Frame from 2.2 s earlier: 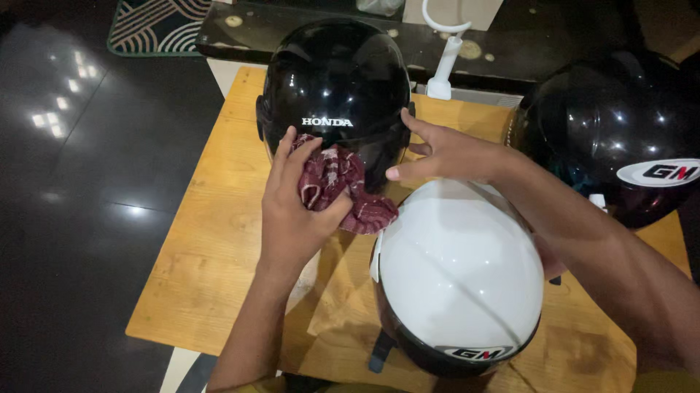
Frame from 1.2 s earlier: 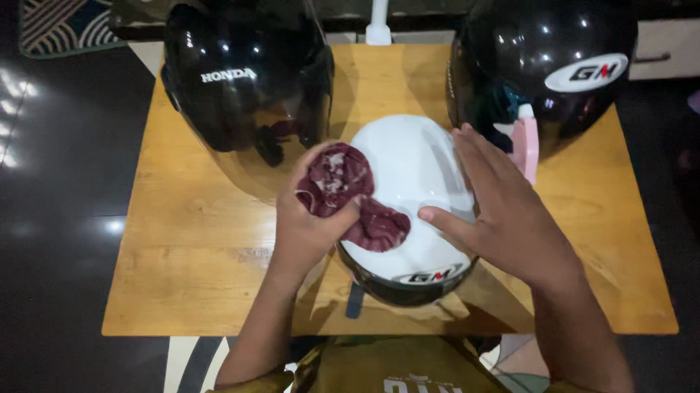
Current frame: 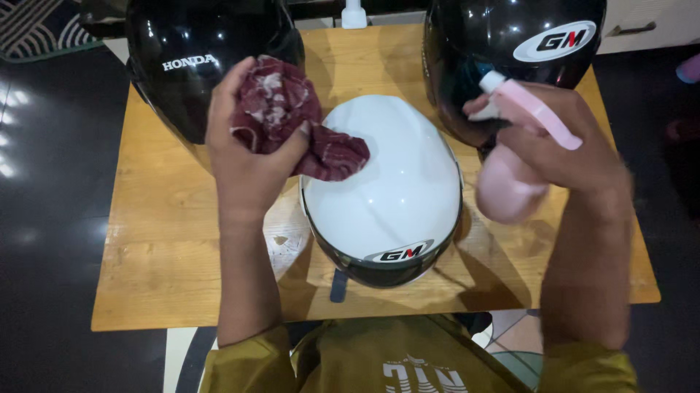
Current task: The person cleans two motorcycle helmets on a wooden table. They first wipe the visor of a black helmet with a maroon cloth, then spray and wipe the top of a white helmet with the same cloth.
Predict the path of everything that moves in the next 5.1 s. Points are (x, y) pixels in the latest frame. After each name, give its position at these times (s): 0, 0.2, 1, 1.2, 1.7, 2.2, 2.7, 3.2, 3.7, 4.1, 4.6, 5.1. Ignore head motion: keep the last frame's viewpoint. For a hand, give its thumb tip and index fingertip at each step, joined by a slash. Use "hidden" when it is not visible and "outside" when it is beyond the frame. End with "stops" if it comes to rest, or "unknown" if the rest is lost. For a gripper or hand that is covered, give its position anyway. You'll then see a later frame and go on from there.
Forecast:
maroon patterned cloth: (287, 118) (271, 123) (247, 136) (233, 138) (228, 149) (266, 151) (352, 159) (388, 221) (424, 220) (372, 145) (398, 208) (404, 232)
pink spray bottle: (516, 155) (519, 188) (543, 155) (537, 172) (551, 193) (536, 211) (500, 169) (514, 166) stops
left hand: (303, 131)/(253, 67) (288, 134)/(236, 79) (265, 141)/(212, 88) (253, 142)/(198, 94) (247, 153)/(194, 106) (291, 161)/(242, 101) (382, 169)/(359, 95) (397, 232)/(390, 157) (413, 223)/(426, 186) (390, 156)/(386, 106) (400, 207)/(403, 147) (399, 265)/(427, 172)
right hand: (510, 140)/(481, 110) (485, 170)/(450, 150) (475, 142)/(471, 119) (471, 162)/(439, 143) (495, 189)/(463, 168) (523, 198)/(488, 174) (493, 158)/(486, 130) (475, 242)/(521, 166) (409, 256)/(432, 132) (440, 258)/(428, 130) (459, 184)/(422, 122) (456, 173)/(413, 120)

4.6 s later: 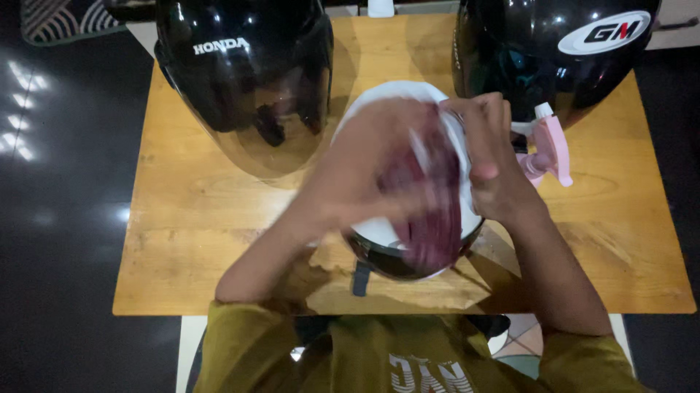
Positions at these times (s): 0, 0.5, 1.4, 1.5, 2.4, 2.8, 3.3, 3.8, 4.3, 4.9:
maroon patterned cloth: (422, 194) (427, 220) (409, 184) (393, 162) (386, 142) (386, 149) (374, 123) (380, 142) (379, 116) (417, 184)
white GM helmet: (407, 179) (404, 178) (416, 176) (413, 176) (411, 170) (413, 169) (413, 162) (417, 158) (415, 162) (411, 170)
left hand: (424, 194)/(430, 132) (420, 252)/(455, 158) (396, 202)/(383, 152) (395, 185)/(393, 127) (407, 157)/(364, 94) (390, 166)/(375, 91) (392, 134)/(385, 46) (373, 158)/(347, 50) (412, 153)/(376, 53) (417, 196)/(415, 138)
right hand: (489, 171)/(449, 108) (487, 159)/(440, 106) (479, 153)/(446, 98) (485, 154)/(446, 96) (482, 154)/(446, 92) (474, 149)/(451, 91) (480, 145)/(445, 95) (480, 142)/(442, 94) (484, 145)/(440, 95) (426, 152)/(435, 96)

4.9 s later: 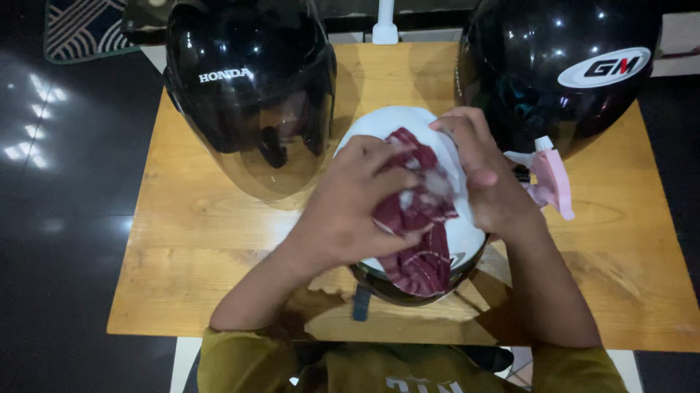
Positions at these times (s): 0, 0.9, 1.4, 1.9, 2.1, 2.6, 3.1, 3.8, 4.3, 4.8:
maroon patterned cloth: (416, 213) (392, 198) (400, 210) (384, 203) (381, 169) (415, 199) (424, 198) (378, 156) (393, 176) (360, 124)
left hand: (416, 225)/(413, 169) (388, 215)/(392, 137) (416, 242)/(399, 162) (373, 248)/(393, 165) (383, 213)/(382, 144) (432, 213)/(421, 126) (425, 212)/(408, 187) (403, 166)/(402, 137) (386, 217)/(383, 166) (380, 151)/(383, 106)
right hand: (424, 182)/(433, 126) (488, 182)/(433, 125) (494, 179)/(437, 127) (485, 172)/(438, 127) (484, 170)/(437, 125) (453, 180)/(436, 126) (481, 168)/(431, 124) (481, 169)/(432, 123) (482, 165)/(431, 122) (479, 174)/(431, 123)

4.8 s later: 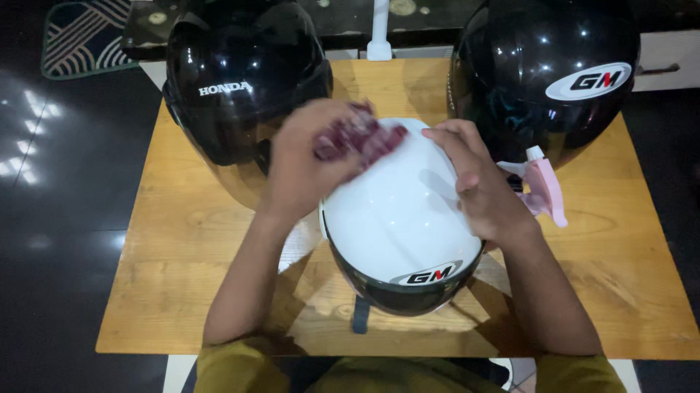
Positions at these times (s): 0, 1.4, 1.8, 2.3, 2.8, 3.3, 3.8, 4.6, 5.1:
maroon patterned cloth: (358, 135) (375, 146) (385, 165) (377, 151) (392, 173) (428, 227) (412, 210) (435, 239) (404, 193)
left hand: (378, 161)/(380, 118) (388, 176)/(384, 137) (400, 203)/(401, 153) (389, 184)/(381, 136) (397, 207)/(392, 159) (410, 261)/(437, 188) (404, 242)/(422, 173) (417, 264)/(445, 199) (398, 220)/(410, 157)
right hand: (474, 183)/(427, 134) (499, 186)/(473, 99) (497, 186)/(454, 109) (489, 184)/(448, 111) (488, 184)/(446, 107) (453, 184)/(449, 112) (486, 183)/(448, 110) (496, 186)/(454, 109) (497, 181)/(464, 100)

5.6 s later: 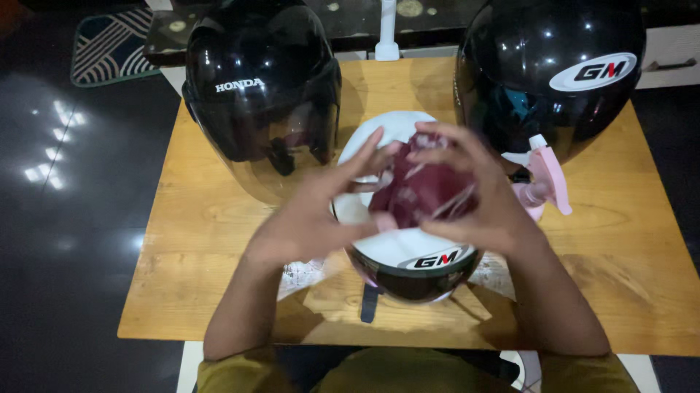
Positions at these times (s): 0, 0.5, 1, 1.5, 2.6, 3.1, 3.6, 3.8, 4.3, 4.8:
maroon patterned cloth: (424, 183) (426, 163) (453, 160) (442, 120) (435, 206) (438, 182) (450, 148) (420, 208) (423, 188) (408, 204)
white GM helmet: (410, 206) (409, 208) (409, 209) (407, 208) (393, 209) (395, 204) stops
left hand: (390, 229)/(382, 138) (373, 213)/(357, 146) (369, 225)/(356, 141) (369, 223)/(356, 139) (357, 225)/(360, 135) (363, 228)/(359, 132) stops
right hand: (419, 225)/(422, 156) (428, 203)/(432, 132) (439, 195)/(448, 131) (421, 138)/(426, 109) (416, 223)/(424, 182) (421, 207)/(428, 164) (410, 170)/(419, 130) (399, 216)/(394, 204) (411, 244)/(422, 200) (401, 230)/(394, 215)

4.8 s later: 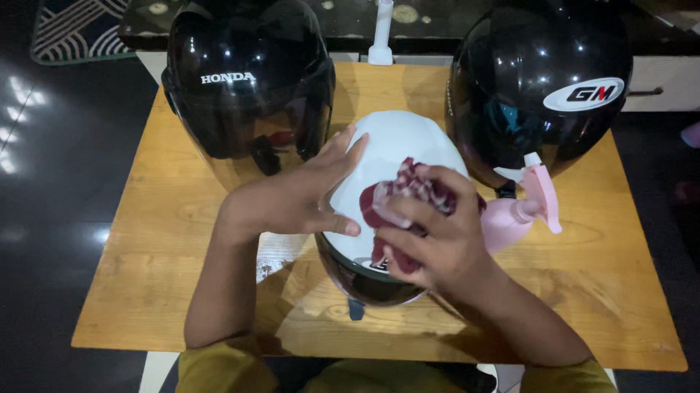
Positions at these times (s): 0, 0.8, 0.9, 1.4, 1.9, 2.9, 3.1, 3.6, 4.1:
maroon patterned cloth: (407, 213) (419, 205) (426, 180) (441, 149) (420, 149) (458, 153) (453, 156) (461, 149) (462, 146)
right hand: (398, 239)/(392, 224) (409, 234)/(428, 154) (413, 222)/(420, 154) (448, 201)/(440, 148) (439, 191)/(420, 156) (459, 203)/(448, 164) (434, 215)/(447, 173) (438, 188)/(459, 158) (445, 179)/(449, 132)

